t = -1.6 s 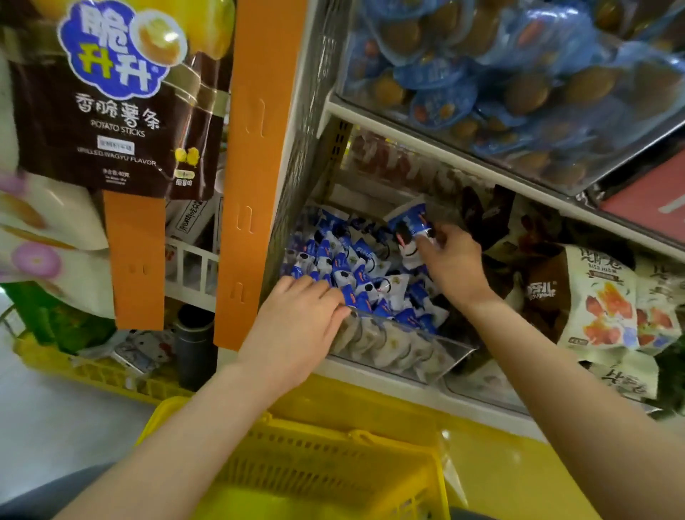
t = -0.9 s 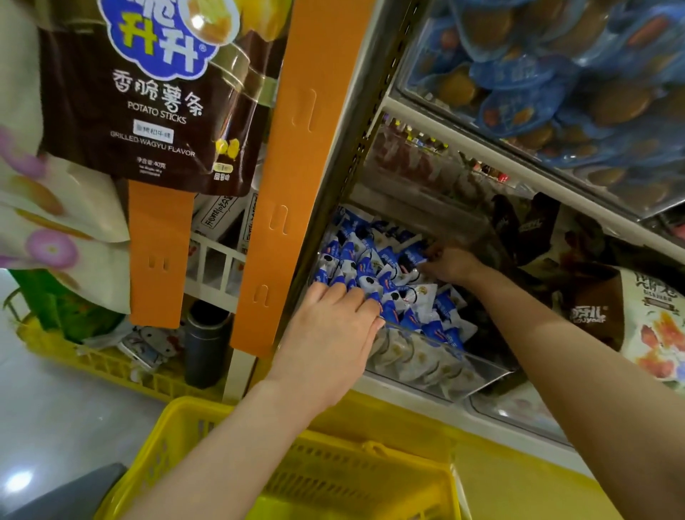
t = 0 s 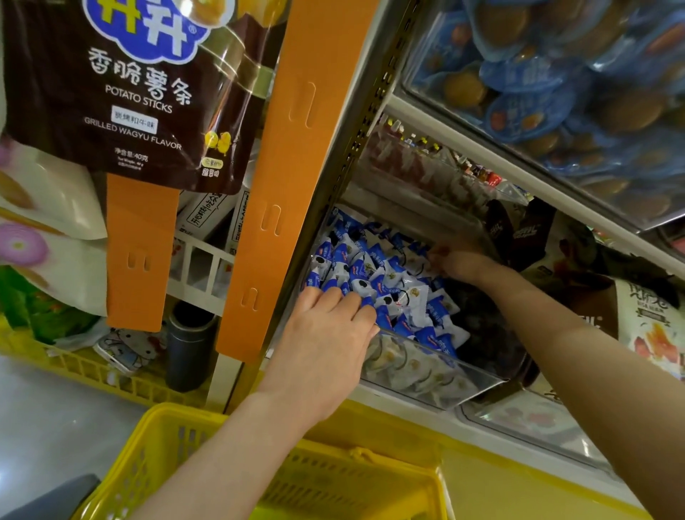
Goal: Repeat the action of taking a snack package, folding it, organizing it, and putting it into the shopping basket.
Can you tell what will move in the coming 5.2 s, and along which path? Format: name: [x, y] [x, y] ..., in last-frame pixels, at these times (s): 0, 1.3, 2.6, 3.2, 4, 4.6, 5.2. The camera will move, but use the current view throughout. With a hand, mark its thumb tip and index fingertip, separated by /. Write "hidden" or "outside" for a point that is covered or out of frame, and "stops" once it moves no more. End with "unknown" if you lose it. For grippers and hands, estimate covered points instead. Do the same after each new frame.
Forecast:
blue and white cookie packet: hidden [421, 241] [395, 453] [401, 394] [393, 464] [398, 414] [382, 405]
left hand: [375, 322]/[365, 324] [382, 313]/[386, 294] [398, 398]/[396, 399] [377, 365]/[381, 355] [402, 399]/[406, 420] [419, 428]/[399, 390] [391, 393]/[390, 369]
right hand: [431, 254]/[428, 257] [425, 236]/[437, 211] [407, 401]/[408, 414] [404, 415]/[403, 387] [398, 416]/[401, 414] [422, 382]/[411, 382] [386, 420]/[393, 378]

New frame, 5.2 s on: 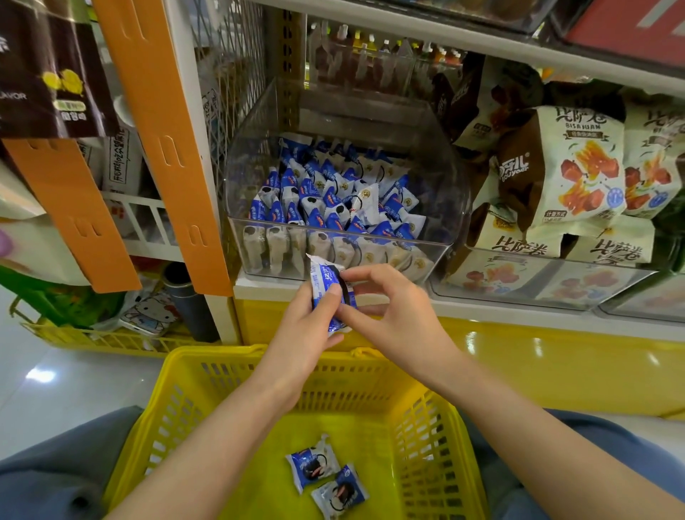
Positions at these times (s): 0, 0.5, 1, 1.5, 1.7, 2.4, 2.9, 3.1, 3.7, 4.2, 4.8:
blue and white cookie packet: [331, 294] [345, 306] [335, 312] [326, 298] [335, 270] [326, 265] [296, 187] [281, 168] [276, 164] [289, 178] [302, 237]
blue and white cookie packet: hidden hidden hidden hidden hidden hidden hidden hidden hidden [355, 137] [303, 294]
left hand: [336, 282]/[339, 264] [344, 290]/[340, 276] [343, 287]/[331, 271] [325, 261]/[336, 265] [314, 250]/[331, 254] [329, 264]/[324, 242] [295, 183]/[287, 155] [285, 163]/[275, 137] [277, 159]/[267, 132] [296, 181]/[284, 152] [274, 223]/[280, 204]
right hand: [333, 304]/[335, 269] [359, 290]/[345, 261] [346, 289]/[329, 276] [315, 320]/[317, 265] [348, 272]/[330, 268] [340, 282]/[328, 272] [375, 168]/[379, 149] [375, 179]/[388, 173] [375, 179]/[385, 182] [357, 98]/[354, 98] [325, 185]/[311, 206]

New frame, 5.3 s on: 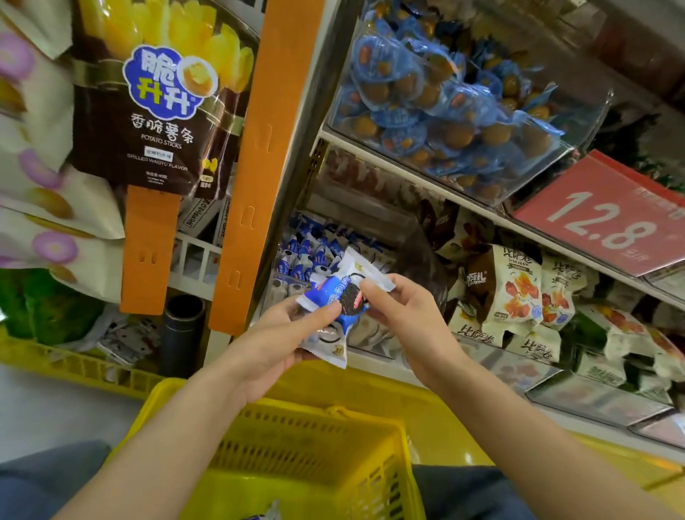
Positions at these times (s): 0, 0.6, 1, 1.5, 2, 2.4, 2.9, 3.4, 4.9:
blue and white cookie packet: [347, 289] [354, 335] [386, 242] [376, 252] [366, 261] hidden hidden hidden hidden
blue and white cookie packet: [326, 335] [318, 294] [313, 284] [314, 277] [314, 275] [315, 283] [324, 312] [337, 368] [331, 381]
left hand: [342, 310]/[340, 303] [322, 286]/[320, 283] [311, 264]/[312, 261] [312, 258]/[313, 253] [310, 257]/[312, 252] [313, 262]/[314, 258] [328, 294]/[326, 287] [340, 335]/[339, 335] [330, 343]/[332, 356]
right hand: [359, 280]/[353, 290] [345, 318]/[335, 317] [384, 234]/[391, 231] [377, 255]/[380, 240] [364, 256]/[367, 256] [373, 251]/[372, 263] [364, 266]/[355, 263] [348, 333]/[346, 338] [335, 348]/[336, 350]

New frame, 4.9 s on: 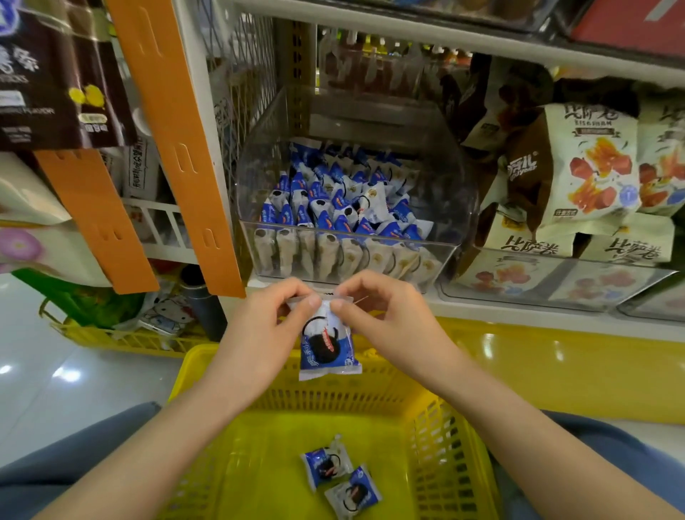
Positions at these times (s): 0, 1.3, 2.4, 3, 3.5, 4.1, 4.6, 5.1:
blue and white cookie packet: [326, 339] [303, 315] [296, 300] [315, 308] [319, 316] [337, 258] [405, 158] [396, 168]
left hand: [321, 294]/[326, 309] [314, 288]/[328, 287] [299, 282]/[293, 271] [294, 288]/[316, 298] [293, 290]/[318, 293] [315, 244]/[316, 241] [317, 230]/[315, 241] [315, 226]/[320, 236]
right hand: [327, 299]/[327, 302] [303, 317]/[304, 294] [306, 298]/[308, 285] [302, 304]/[328, 272] [303, 310]/[326, 270] [335, 263]/[327, 237] [400, 153]/[414, 141] [387, 171]/[400, 165]

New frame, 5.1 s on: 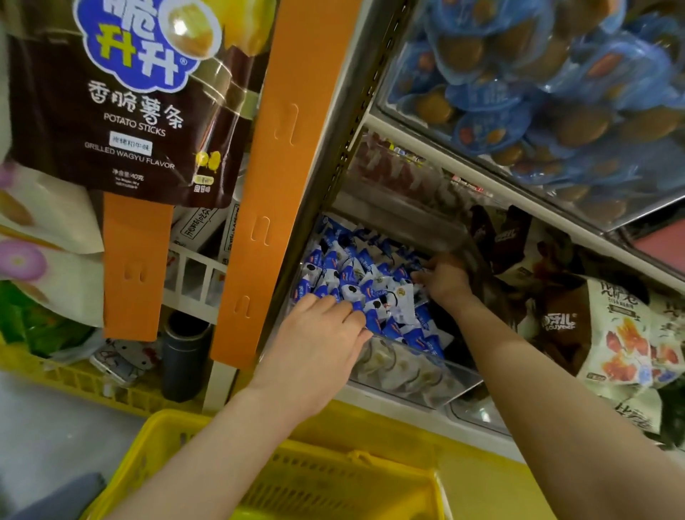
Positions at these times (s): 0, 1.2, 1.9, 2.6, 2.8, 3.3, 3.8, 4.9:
blue and white cookie packet: hidden hidden [394, 244] [352, 422] [355, 429] [368, 390] [363, 403] [381, 416]
left hand: [369, 328]/[358, 332] [353, 320]/[349, 329] [359, 304]/[372, 282] [353, 370]/[353, 380] [357, 372]/[352, 391] [353, 381]/[347, 364] [352, 376]/[355, 382] [371, 403]/[371, 381]
right hand: [412, 272]/[423, 267] [343, 219]/[343, 228] [427, 221]/[419, 228] [361, 385]/[360, 398] [366, 392]/[368, 398] [388, 388]/[390, 384] [360, 425]/[363, 390] [399, 372]/[397, 382]

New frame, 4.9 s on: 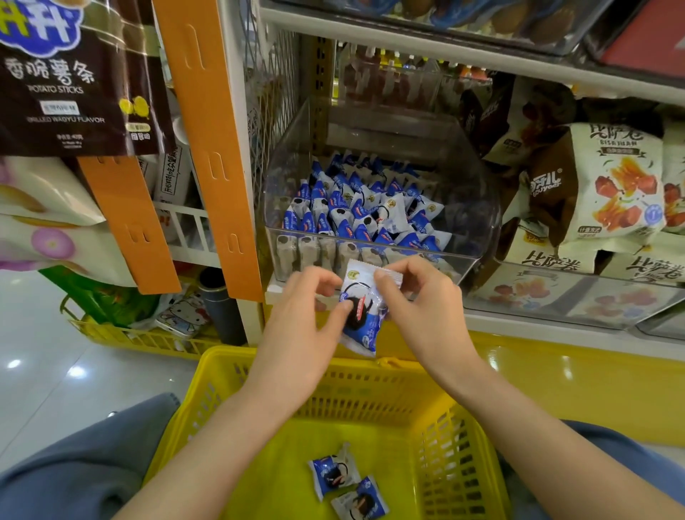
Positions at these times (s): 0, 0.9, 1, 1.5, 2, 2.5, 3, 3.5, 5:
blue and white cookie packet: [364, 308] [332, 303] [333, 302] [337, 304] [342, 303] [326, 289] [365, 306] [369, 239] hidden
left hand: [353, 299]/[348, 279] [341, 285]/[341, 267] [340, 283]/[343, 267] [342, 289]/[335, 261] [341, 288]/[328, 267] [329, 277]/[331, 278] [349, 286]/[360, 280] [328, 242]/[333, 226] [326, 227]/[325, 240]
right hand: [377, 268]/[374, 277] [334, 310]/[332, 277] [335, 307]/[330, 275] [349, 299]/[336, 276] [360, 283]/[354, 289] [344, 297]/[334, 285] [373, 261]/[365, 280] [378, 246]/[378, 229] [339, 154]/[344, 159]

